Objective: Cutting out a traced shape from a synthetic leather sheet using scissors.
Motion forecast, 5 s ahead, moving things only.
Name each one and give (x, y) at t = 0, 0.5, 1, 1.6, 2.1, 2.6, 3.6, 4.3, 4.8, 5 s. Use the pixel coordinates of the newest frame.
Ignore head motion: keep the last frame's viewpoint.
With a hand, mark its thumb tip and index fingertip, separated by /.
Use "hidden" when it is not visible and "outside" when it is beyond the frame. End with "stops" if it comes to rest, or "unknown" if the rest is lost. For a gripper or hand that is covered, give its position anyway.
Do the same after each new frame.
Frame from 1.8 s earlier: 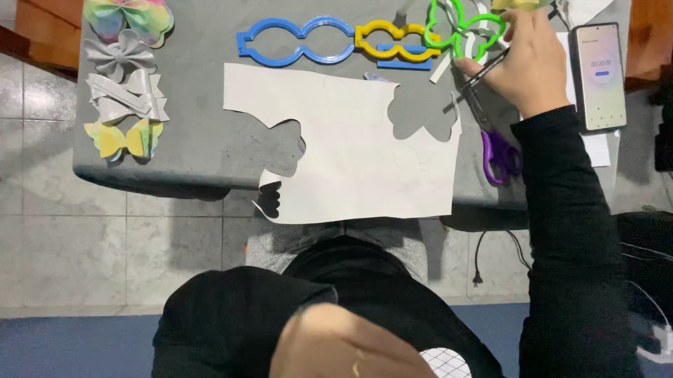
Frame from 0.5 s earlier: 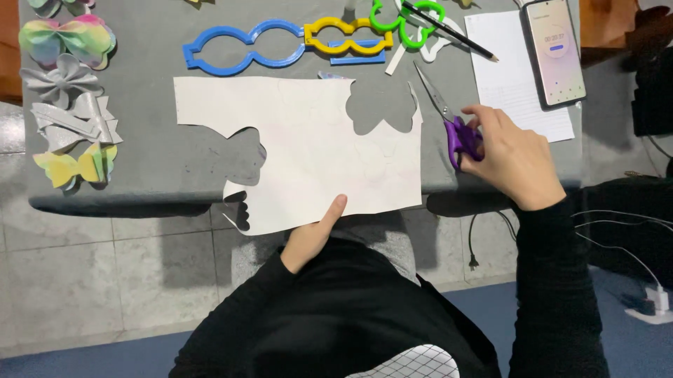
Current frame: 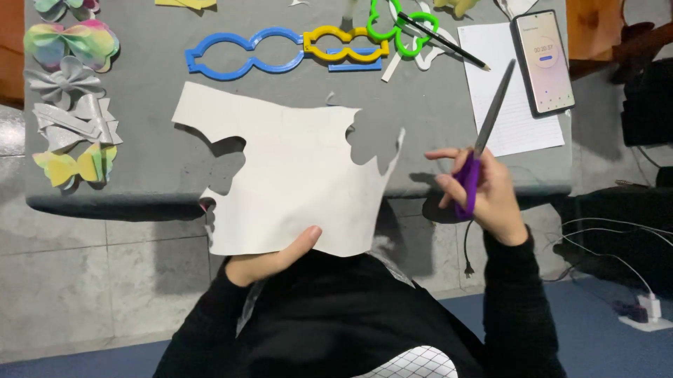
white synthetic leather sheet: (297, 176) (295, 130) (279, 104) (274, 93) (266, 98) (268, 103) (271, 103) (272, 104) (271, 101) (271, 107)
purple-handled scissors: (477, 153) (402, 193) (322, 170) (312, 226) (315, 238) (304, 224) stops
left hand: (326, 236)/(296, 193) (284, 171)/(274, 121) (329, 223)/(314, 191) (328, 177)/(297, 158) (328, 170)/(280, 141) (325, 181)/(281, 147) (325, 177)/(286, 147) (324, 175)/(282, 145) (335, 170)/(291, 145) (334, 175)/(297, 151)
right hand: (440, 180)/(456, 171) (367, 203)/(391, 194) (324, 174)/(350, 167) (362, 233)/(377, 215) (341, 277)/(339, 250) (325, 256)/(325, 234) (325, 254)/(328, 232) (325, 258)/(336, 243) (326, 260)/(337, 244) (327, 263)/(333, 241)

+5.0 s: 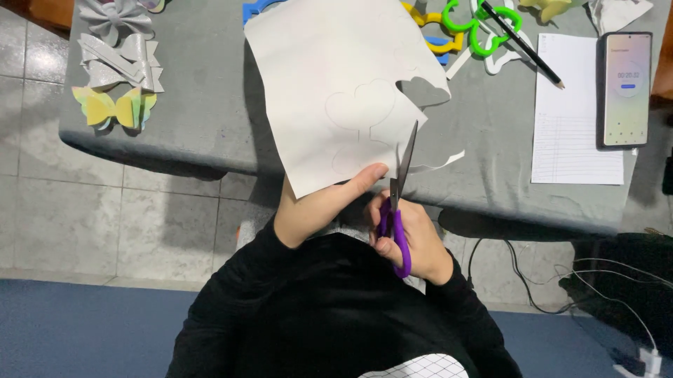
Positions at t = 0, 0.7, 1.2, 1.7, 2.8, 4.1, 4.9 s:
white synthetic leather sheet: (339, 79) (339, 80) (340, 81) (336, 81) (342, 85) (346, 90) (348, 94)
left hand: (400, 159)/(353, 129) (392, 171)/(353, 135) (394, 174)/(351, 139) (386, 176)/(348, 137) (373, 184)/(338, 134) (370, 183)/(352, 155) (367, 187)/(354, 158)
right hand: (370, 248)/(372, 227) (372, 254)/(386, 235) (375, 257)/(378, 231) (375, 253)/(392, 235) (384, 256)/(399, 233) (395, 255)/(413, 230) (398, 253)/(415, 223)

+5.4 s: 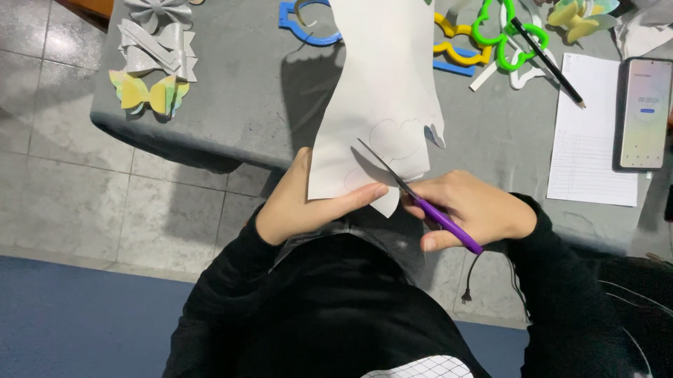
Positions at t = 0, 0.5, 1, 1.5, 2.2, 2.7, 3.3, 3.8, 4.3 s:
white synthetic leather sheet: (383, 89) (381, 89) (378, 88) (370, 94) (372, 99) (372, 100) stops
purple-handled scissors: (411, 193) (410, 192) (409, 191) (412, 195) (406, 201) stops
left hand: (383, 193)/(373, 173) (377, 193)/(370, 168) (377, 195)/(371, 164) (360, 169)/(347, 133) (377, 186)/(350, 166) (377, 185)/(350, 166) (378, 189)/(350, 168) (376, 191)/(352, 170) (380, 200)/(354, 164)
right hand: (414, 251)/(427, 220) (413, 249)/(432, 218) (413, 248)/(435, 218) (416, 244)/(438, 222) (378, 236)/(383, 233) (377, 238)/(384, 232) (369, 236)/(383, 235) (375, 235)/(371, 199) (376, 235)/(371, 200)

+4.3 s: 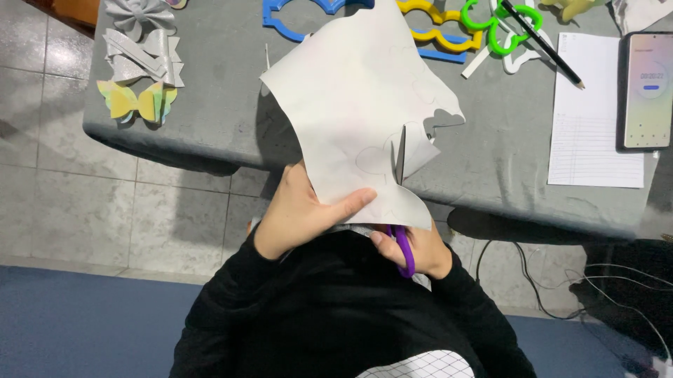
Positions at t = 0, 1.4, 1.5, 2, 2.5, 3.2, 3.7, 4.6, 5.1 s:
white synthetic leather sheet: (360, 103) (374, 108) (373, 106) (373, 113) (374, 115) (368, 117) (366, 115) (363, 114) (363, 110)
purple-handled scissors: (399, 197) (429, 190) (431, 190) (435, 190) (431, 191) (427, 183) (428, 184) stops
left hand: (372, 198)/(346, 163) (401, 179)/(359, 147) (403, 175)/(353, 133) (407, 178)/(351, 133) (416, 178)/(356, 137) (409, 181)/(360, 136) (407, 183)/(360, 139) (409, 171)/(363, 139) (384, 175)/(369, 139)
right hand: (373, 234)/(367, 199) (393, 237)/(370, 225) (410, 249)/(385, 239) (401, 245)/(396, 193) (412, 229)/(409, 198) (421, 218)/(421, 194) (415, 219)/(417, 199) (414, 224)/(419, 212) (405, 221)/(413, 211)

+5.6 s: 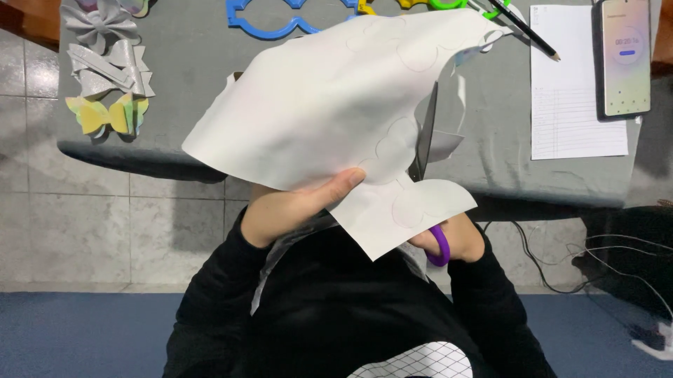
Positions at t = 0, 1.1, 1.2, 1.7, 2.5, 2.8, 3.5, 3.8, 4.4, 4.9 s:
white synthetic leather sheet: (334, 110) (345, 108) (345, 109) (344, 109) (351, 106) (356, 105) (359, 107) (388, 140) (437, 108) (399, 133)
purple-handled scissors: (420, 176) (424, 179) (424, 179) (426, 182) (428, 182) (430, 178) (435, 186) (451, 228) (430, 188) (395, 200)
left hand: (356, 177)/(352, 128) (279, 110)/(342, 110) (283, 109)/(344, 108) (358, 183)/(336, 126) (349, 191)/(338, 130) (350, 195)/(339, 128) (353, 182)/(347, 129) (371, 206)/(382, 140) (400, 187)/(393, 162) (395, 166)/(386, 202)
right hand: (394, 230)/(407, 221) (404, 235)/(402, 212) (405, 234)/(403, 211) (406, 232)/(413, 219) (416, 243)/(416, 216) (407, 230)/(415, 214) (410, 231)/(426, 225) (424, 265)/(434, 260) (387, 209)/(394, 210) (363, 224)/(369, 226)

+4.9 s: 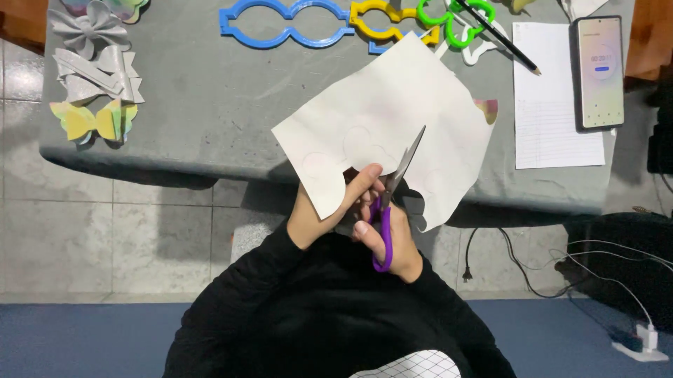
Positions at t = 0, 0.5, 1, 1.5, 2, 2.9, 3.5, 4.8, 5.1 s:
purple-handled scissors: (387, 197) (382, 210) (380, 211) (386, 214) (383, 219) (391, 218) (398, 217) (409, 210) (413, 206)
left hand: (386, 163)/(377, 200) (375, 171)/(370, 199) (371, 183)/(368, 204) (374, 184)/(370, 203) (370, 175)/(361, 186) (370, 185)/(358, 165) (373, 177)/(361, 156) (379, 177)/(368, 154) (380, 174)/(370, 150)
right hand: (354, 222)/(361, 223) (371, 246)/(353, 242) (369, 243)/(354, 247) (371, 250)/(365, 247) (376, 264)/(355, 254) (382, 267)/(368, 255) (392, 271)/(385, 259) (407, 268)/(410, 247) (412, 268)/(414, 245)

